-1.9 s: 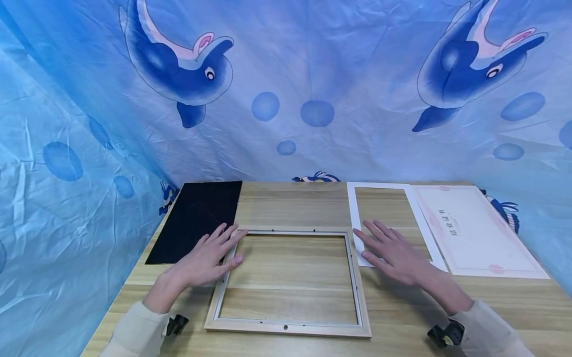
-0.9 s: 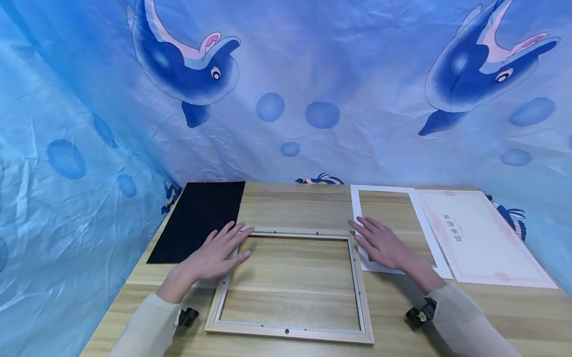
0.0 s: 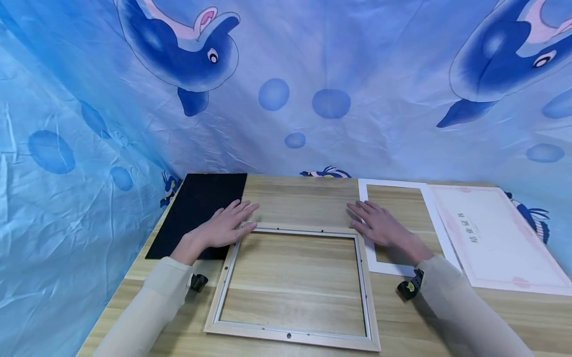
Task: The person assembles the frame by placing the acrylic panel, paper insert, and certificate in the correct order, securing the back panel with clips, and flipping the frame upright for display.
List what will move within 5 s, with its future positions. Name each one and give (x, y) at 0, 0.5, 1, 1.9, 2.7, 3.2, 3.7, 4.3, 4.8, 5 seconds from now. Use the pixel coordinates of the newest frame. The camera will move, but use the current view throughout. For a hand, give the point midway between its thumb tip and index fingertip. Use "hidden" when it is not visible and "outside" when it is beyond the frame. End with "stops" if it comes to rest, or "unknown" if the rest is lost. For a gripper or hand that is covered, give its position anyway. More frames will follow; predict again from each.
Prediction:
left hand: (251, 215) (254, 204) (256, 207) (263, 207) (251, 190) (248, 191) (251, 187) (249, 187) (245, 189) (244, 189)

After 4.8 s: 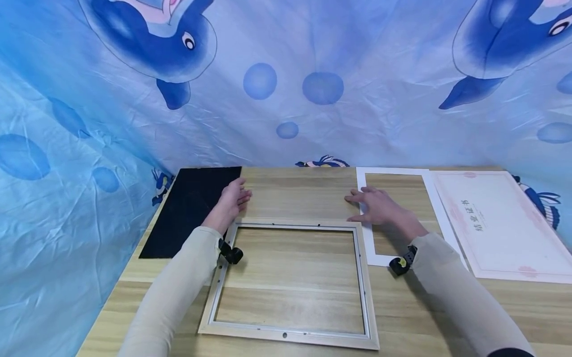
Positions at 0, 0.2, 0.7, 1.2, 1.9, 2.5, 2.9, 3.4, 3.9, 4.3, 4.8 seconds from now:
clear acrylic panel: (299, 194) (299, 194) (298, 195) (298, 194) (297, 194) (297, 195) (298, 195) (297, 200) (293, 213) (292, 228) (291, 264)
left hand: (237, 183) (236, 183) (245, 189) (244, 187) (241, 185) (233, 187) (231, 188) (225, 190) (218, 202) (214, 217) (211, 246)
right hand: (344, 209) (343, 209) (342, 211) (342, 211) (340, 215) (343, 216) (348, 213) (346, 221) (350, 238) (355, 259) (357, 295)

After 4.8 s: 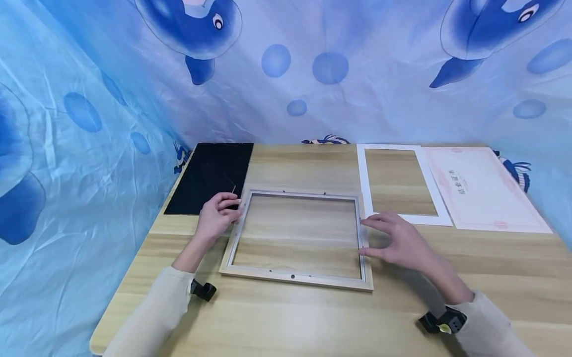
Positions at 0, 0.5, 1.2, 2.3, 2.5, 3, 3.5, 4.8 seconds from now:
left hand: (233, 205) (234, 214) (235, 219) (235, 218) (235, 218) (235, 220) (237, 220) (241, 217)
right hand: (358, 240) (357, 255) (354, 263) (351, 268) (351, 268) (350, 268) (353, 266) (360, 254)

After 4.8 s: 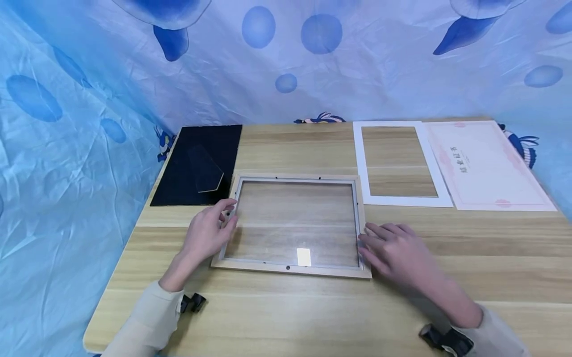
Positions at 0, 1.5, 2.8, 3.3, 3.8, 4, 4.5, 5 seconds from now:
white paper mat border: (398, 162) (398, 162) (397, 160) (399, 154) (401, 150) (401, 148) (389, 155) (367, 159)
left hand: (229, 210) (236, 205) (226, 207) (226, 206) (225, 208) (226, 207) (228, 203) (232, 183)
right hand: (356, 246) (392, 202) (393, 202) (395, 190) (394, 188) (395, 191) (390, 206) (374, 218)

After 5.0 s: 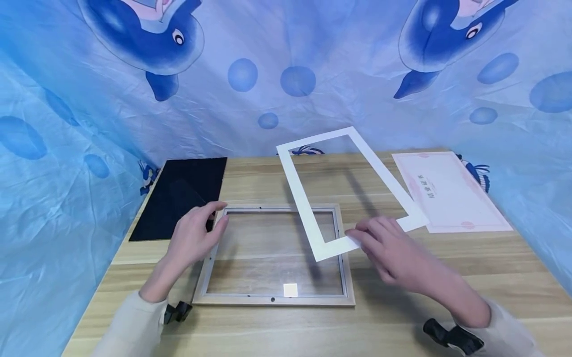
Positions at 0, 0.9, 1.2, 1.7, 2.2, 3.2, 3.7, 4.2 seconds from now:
white paper mat border: (343, 187) (319, 213) (312, 217) (304, 223) (293, 225) (275, 232) (273, 236) (276, 240)
left hand: (219, 212) (238, 162) (242, 169) (238, 177) (221, 191) (199, 245) (201, 256) (206, 258)
right hand: (353, 240) (340, 279) (333, 285) (330, 287) (336, 275) (331, 257) (325, 258) (326, 260)

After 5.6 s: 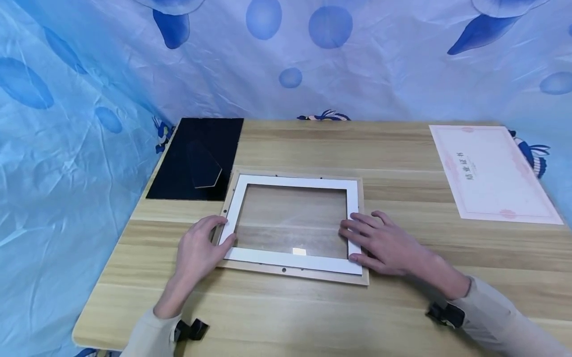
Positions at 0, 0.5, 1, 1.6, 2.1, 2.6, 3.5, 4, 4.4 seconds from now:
right hand: (342, 246) (341, 247) (341, 247) (342, 246) (342, 244) (356, 229) (460, 192) (512, 186) (528, 197)

